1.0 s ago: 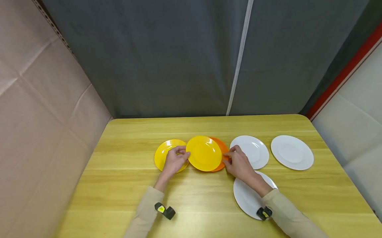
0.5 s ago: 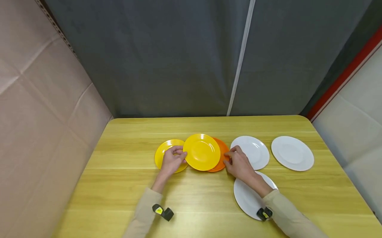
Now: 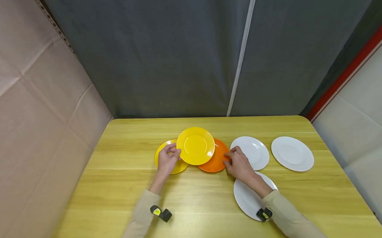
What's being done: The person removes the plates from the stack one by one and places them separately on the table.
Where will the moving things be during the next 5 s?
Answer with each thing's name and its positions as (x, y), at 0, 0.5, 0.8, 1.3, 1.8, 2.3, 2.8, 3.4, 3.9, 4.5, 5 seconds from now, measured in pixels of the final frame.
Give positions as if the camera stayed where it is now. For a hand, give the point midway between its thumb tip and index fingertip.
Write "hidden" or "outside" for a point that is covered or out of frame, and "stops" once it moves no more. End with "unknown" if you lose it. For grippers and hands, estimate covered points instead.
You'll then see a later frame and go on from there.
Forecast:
yellow plastic plate: (196, 146) (190, 144) (186, 143) (176, 146) (169, 148) (161, 150) (152, 151) (140, 153) (133, 156) stops
left hand: (179, 148) (173, 148) (168, 148) (159, 151) (151, 154) (143, 156) (133, 159) (121, 163) (113, 167) stops

